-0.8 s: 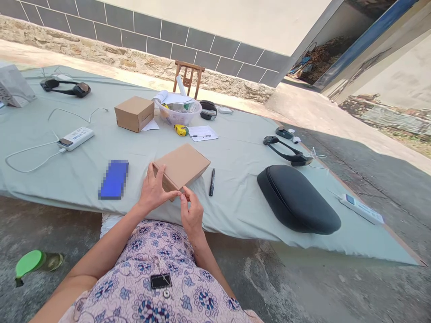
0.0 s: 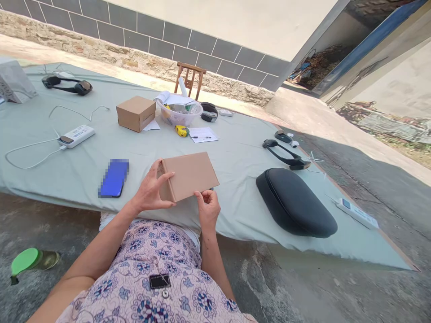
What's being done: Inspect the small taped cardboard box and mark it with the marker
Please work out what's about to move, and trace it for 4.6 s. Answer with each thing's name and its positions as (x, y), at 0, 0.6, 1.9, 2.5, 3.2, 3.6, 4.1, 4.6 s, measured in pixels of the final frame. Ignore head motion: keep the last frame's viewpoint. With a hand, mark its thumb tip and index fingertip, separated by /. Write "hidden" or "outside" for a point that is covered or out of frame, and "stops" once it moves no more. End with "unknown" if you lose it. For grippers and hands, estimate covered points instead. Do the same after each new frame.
small taped cardboard box: (189, 176) (180, 177) (186, 173) (182, 173) (183, 174) (182, 172) (181, 169) (184, 172)
left hand: (173, 203)/(173, 174) (159, 187)/(162, 170) (174, 186)/(156, 156) (171, 183)/(153, 154) (175, 190)/(169, 162) (170, 184)/(166, 160) (164, 179)/(162, 158) (171, 170)/(163, 143)
right hand: (196, 191)/(202, 197) (208, 189)/(206, 192) (185, 188)/(207, 174) (201, 188)/(212, 175) (186, 178)/(198, 162) (197, 179)/(199, 166) (206, 180)/(200, 175) (208, 180)/(202, 176)

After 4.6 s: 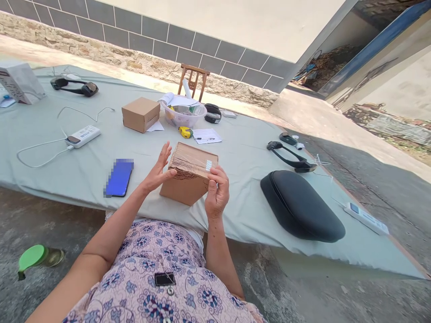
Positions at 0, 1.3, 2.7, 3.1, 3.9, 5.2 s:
small taped cardboard box: (189, 173) (190, 171) (189, 167) (185, 166) (193, 159) (194, 158)
smartphone with blue screen: (119, 178) (119, 178) (119, 178) (121, 175) (135, 183) (131, 181)
black marker: (217, 183) (217, 183) (217, 183) (217, 183) (217, 183) (240, 184)
left hand: (177, 170)/(168, 143) (184, 177)/(170, 147) (129, 160)/(126, 155) (114, 167)/(114, 172) (131, 174)/(130, 175) (124, 173)/(126, 174)
right hand: (213, 181)/(208, 177) (186, 170)/(201, 165) (193, 183)/(224, 171) (179, 187)/(208, 176) (187, 179)/(201, 172) (234, 186)/(238, 182)

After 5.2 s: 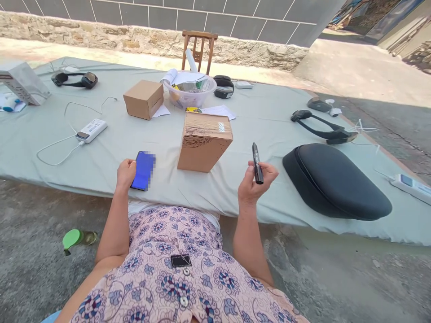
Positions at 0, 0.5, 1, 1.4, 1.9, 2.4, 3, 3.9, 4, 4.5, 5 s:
smartphone with blue screen: (142, 170) (142, 170) (142, 171) (141, 170) (151, 161) (196, 160) (193, 161) (135, 167) stops
black marker: (257, 163) (195, 162) (212, 153) (249, 181) (232, 168) (257, 164) stops
left hand: (134, 164)/(136, 165) (133, 163)/(137, 165) (133, 166)/(137, 164) (135, 165)/(137, 162) (143, 157)/(141, 153) (181, 154)/(179, 149) (179, 155)/(177, 150) (125, 161)/(127, 159) (126, 157)/(126, 154) (187, 151)/(177, 125) (187, 156)/(179, 135)
right hand: (250, 166)/(255, 162) (197, 169)/(194, 162) (218, 163)/(218, 153) (255, 181)/(250, 175) (221, 174)/(230, 166) (226, 173)/(226, 169) (194, 193)/(190, 191) (213, 177)/(211, 173) (214, 179)/(213, 175) (228, 167)/(231, 159) (203, 169)/(212, 156)

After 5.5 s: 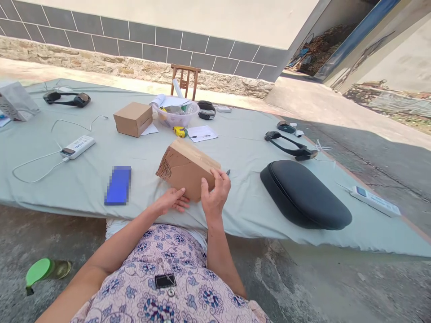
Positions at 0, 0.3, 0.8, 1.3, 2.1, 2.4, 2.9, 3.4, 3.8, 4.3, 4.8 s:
small taped cardboard box: (188, 170) (184, 171) (185, 172) (178, 169) (184, 169) (180, 165) (174, 163) (182, 168) (182, 166) (182, 164) (181, 168)
left hand: (190, 189)/(188, 197) (184, 186)/(183, 189) (180, 175)/(168, 162) (168, 173)/(173, 167) (175, 179)/(175, 172) (185, 185)/(172, 172) (180, 181)/(163, 168) (175, 180)/(167, 174) (167, 184)/(165, 171) (173, 182)/(159, 164) (183, 184)/(157, 160)
right hand: (204, 179)/(209, 170) (198, 181)/(200, 173) (191, 178)/(198, 176) (187, 186)/(181, 184) (195, 185)/(196, 181) (186, 191)/(189, 187) (187, 192)/(186, 193) (195, 184)/(193, 183) (193, 191)/(195, 184) (191, 189)/(195, 186) (187, 190)/(195, 188)

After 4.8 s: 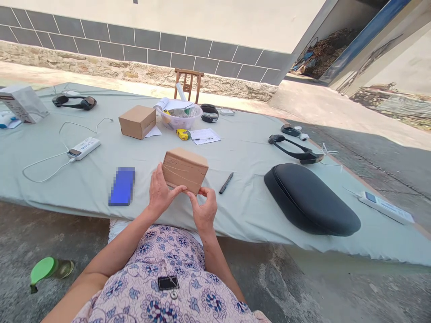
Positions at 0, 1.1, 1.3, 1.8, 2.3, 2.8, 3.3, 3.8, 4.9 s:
small taped cardboard box: (185, 170) (187, 173) (189, 174) (191, 176) (190, 178) (191, 179) (186, 174) (186, 179) (182, 172)
left hand: (186, 186)/(160, 161) (187, 200)/(166, 161) (189, 205)/(167, 163) (186, 204)/(172, 166) (175, 208)/(169, 167) (161, 185)/(160, 162) (156, 170)/(160, 168) (184, 187)/(159, 167) (157, 173)/(154, 165)
right hand: (190, 192)/(198, 190) (190, 193)/(206, 176) (193, 192)/(204, 183) (194, 192)/(200, 190) (221, 187)/(224, 185) (224, 190)/(217, 187) (198, 190)/(214, 180) (190, 190)/(211, 183) (202, 192)/(203, 191)

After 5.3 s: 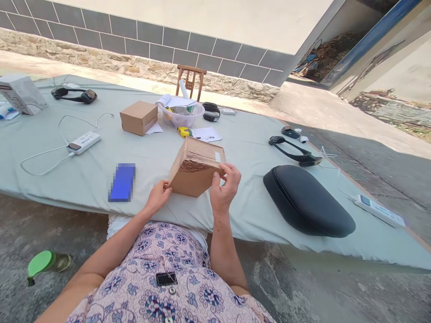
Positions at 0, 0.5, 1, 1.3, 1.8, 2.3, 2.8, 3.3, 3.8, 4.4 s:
black marker: (229, 180) (229, 180) (229, 180) (229, 180) (229, 180) (229, 180) (229, 180) (229, 180) (223, 185) (219, 188)
left hand: (169, 186)/(169, 183) (170, 173)/(161, 156) (191, 166)/(185, 155) (185, 163)/(184, 153) (175, 171)/(175, 153) (174, 164)/(174, 155) (174, 165)/(175, 155) (175, 164)/(176, 155) (179, 172)/(175, 153) (179, 174)/(174, 153)
right hand: (217, 173)/(217, 164) (208, 171)/(209, 162) (197, 166)/(208, 167) (213, 167)/(207, 165) (215, 174)/(212, 165) (212, 175)/(209, 166) (211, 175)/(208, 167) (213, 173)/(210, 165) (223, 178)/(219, 171) (221, 193)/(217, 187)

